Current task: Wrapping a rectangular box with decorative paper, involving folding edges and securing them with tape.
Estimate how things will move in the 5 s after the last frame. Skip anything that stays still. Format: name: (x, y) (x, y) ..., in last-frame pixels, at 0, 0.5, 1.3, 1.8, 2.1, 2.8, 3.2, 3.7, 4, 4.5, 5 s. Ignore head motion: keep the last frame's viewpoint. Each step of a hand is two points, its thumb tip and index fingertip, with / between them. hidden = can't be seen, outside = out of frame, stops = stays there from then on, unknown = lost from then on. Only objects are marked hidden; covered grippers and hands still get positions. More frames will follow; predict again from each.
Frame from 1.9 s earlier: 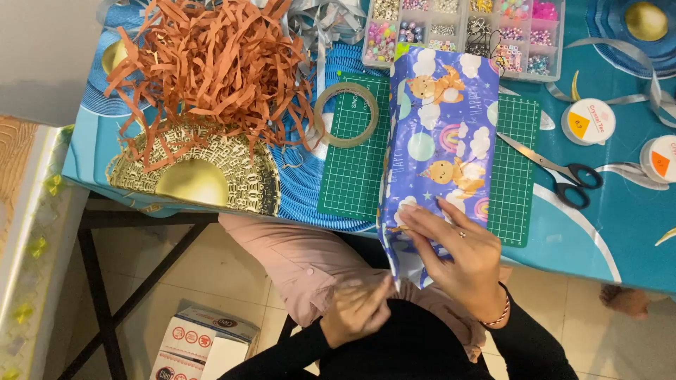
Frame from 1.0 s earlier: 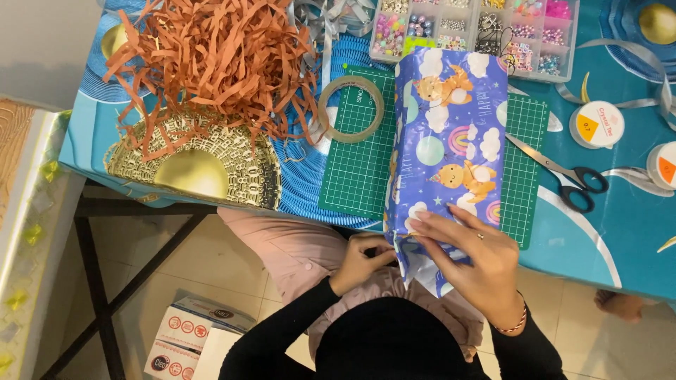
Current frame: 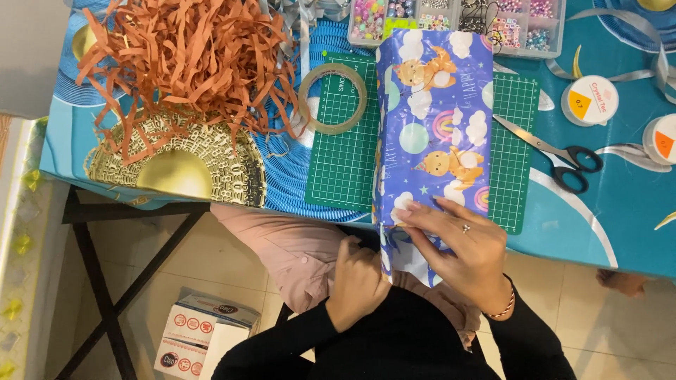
left hand: (389, 266)/(383, 260) (397, 268)/(386, 273) (365, 259)/(368, 259) (400, 261)/(390, 253) (404, 273)/(404, 258) (398, 245)/(391, 229) (400, 245)/(393, 230) (397, 246)/(394, 244) (397, 250)/(387, 249) (392, 247)/(388, 246) (398, 253)/(393, 252)
right hand: (408, 223)/(409, 214) (408, 226)/(408, 212) (402, 247)/(405, 228) (390, 250)/(399, 212) (383, 231)/(392, 208) (425, 252)/(456, 225) (418, 248)/(453, 222) (408, 250)/(434, 233) (404, 252)/(423, 237) (402, 248)/(418, 236) (400, 246)/(415, 240)

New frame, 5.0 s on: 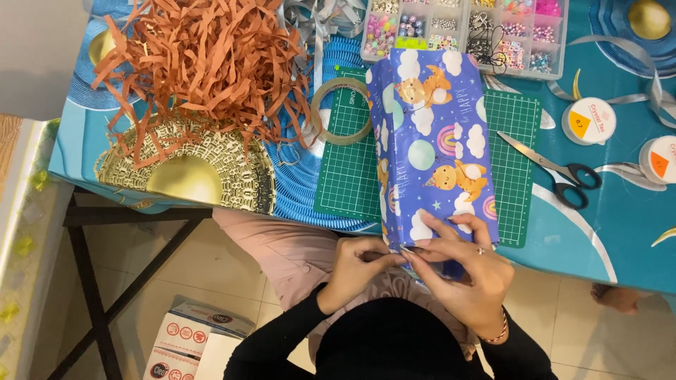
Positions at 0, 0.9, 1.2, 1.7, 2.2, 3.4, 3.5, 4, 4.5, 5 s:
left hand: (401, 260)/(396, 259) (408, 270)/(409, 258) (409, 270)/(410, 262) (384, 242)/(377, 242) (394, 249)/(381, 246) (387, 250)/(389, 242) (388, 249)/(390, 243) (396, 253)/(391, 246) (391, 245)/(392, 241) (429, 260)/(423, 252)
right hand: (407, 253)/(423, 247) (399, 254)/(417, 250) (399, 258)/(410, 246) (396, 254)/(410, 223) (411, 257)/(418, 248) (408, 263)/(397, 242) (404, 261)/(401, 245) (414, 257)/(400, 225) (406, 261)/(422, 224) (472, 259)/(529, 203)

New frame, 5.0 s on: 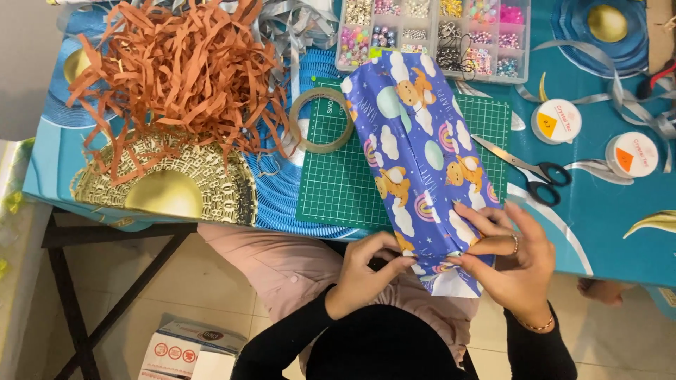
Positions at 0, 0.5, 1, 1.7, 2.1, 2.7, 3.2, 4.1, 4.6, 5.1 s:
box in purple patterned wrapping paper: (420, 164) (418, 162) (415, 163) (409, 163) (406, 163) (410, 160) (414, 162) (406, 163) stops
left hand: (413, 262)/(407, 255) (421, 264)/(420, 254) (420, 265)/(417, 262) (428, 274)/(423, 266) (404, 282)/(390, 264) (415, 256)/(423, 257) (424, 254)/(433, 253) (429, 249)/(440, 254) (419, 244)/(429, 249) (423, 244)/(432, 245)
right hand: (454, 259)/(502, 203) (447, 257)/(487, 207) (443, 255)/(473, 211) (411, 262)/(418, 232) (409, 262)/(429, 225) (418, 270)/(423, 257) (431, 262)/(448, 246) (487, 238)/(535, 238) (476, 250)/(526, 240) (470, 264)/(526, 252)

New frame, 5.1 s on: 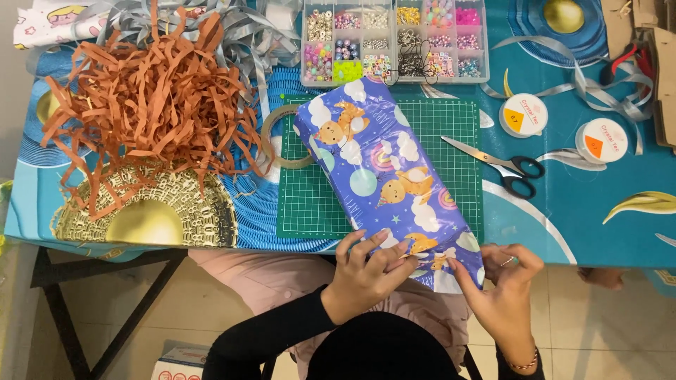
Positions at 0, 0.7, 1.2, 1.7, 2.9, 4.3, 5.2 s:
box in purple patterned wrapping paper: (384, 174) (386, 173) (383, 174) (382, 173) (372, 175) (368, 174) (366, 176)
left hand: (406, 253)/(414, 253) (408, 261)/(412, 254) (411, 263)/(417, 255) (413, 261)/(416, 254) (420, 260)/(410, 249) (416, 243)/(411, 250) (390, 292)/(411, 262)
right hand: (455, 268)/(506, 252) (456, 243)/(492, 217) (466, 237)/(507, 227) (458, 234)/(487, 232) (444, 265)/(478, 254) (434, 229)/(469, 209) (436, 243)/(461, 235)

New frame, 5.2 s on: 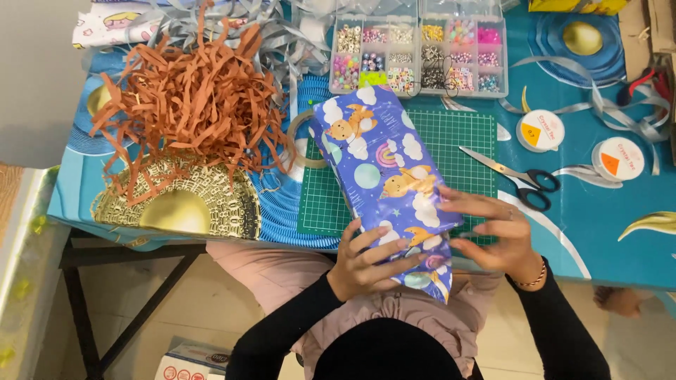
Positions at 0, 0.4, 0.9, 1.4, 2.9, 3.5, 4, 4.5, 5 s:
box in purple patterned wrapping paper: (384, 177) (394, 192) (390, 185) (383, 183) (387, 183) (388, 173) stops
left hand: (403, 286)/(423, 260) (408, 271)/(400, 255) (366, 230)/(346, 210) (376, 239)/(368, 228) (375, 251)/(379, 249) (377, 255)/(379, 252) (381, 265)/(376, 262) (399, 270)/(394, 263) (399, 267)/(393, 260)
right hand: (448, 241)/(471, 234) (435, 261)/(440, 235) (431, 250)/(463, 246) (416, 258)/(462, 262) (423, 252)/(442, 256) (412, 259)/(429, 263) (426, 264)/(450, 250) (422, 270)/(458, 248) (427, 279)/(458, 246)

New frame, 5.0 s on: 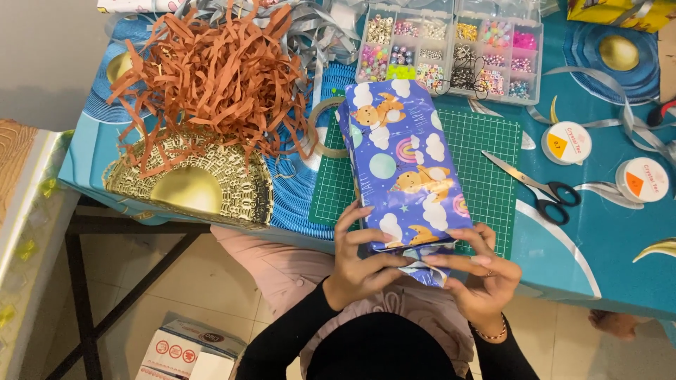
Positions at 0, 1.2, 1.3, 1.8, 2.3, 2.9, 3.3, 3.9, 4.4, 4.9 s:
box in purple patterned wrapping paper: (406, 172) (403, 168) (400, 165) (414, 168) (416, 165) (416, 166) (416, 163) (417, 159) (420, 164) (422, 168)
left hand: (409, 269)/(404, 262) (396, 256)/(393, 267) (392, 250)/(372, 264) (361, 253)/(331, 248) (383, 247)/(363, 242) (415, 255)/(406, 235) (415, 234)/(406, 237) (416, 261)/(406, 241) (419, 254)/(407, 260) (420, 262)/(409, 263)
right hand: (438, 284)/(475, 254) (428, 243)/(437, 278) (422, 240)/(444, 276) (427, 246)/(454, 265) (423, 240)/(449, 257) (424, 241)/(460, 242) (417, 233)/(461, 230) (427, 267)/(456, 290) (422, 248)/(469, 252) (422, 278)/(439, 275)

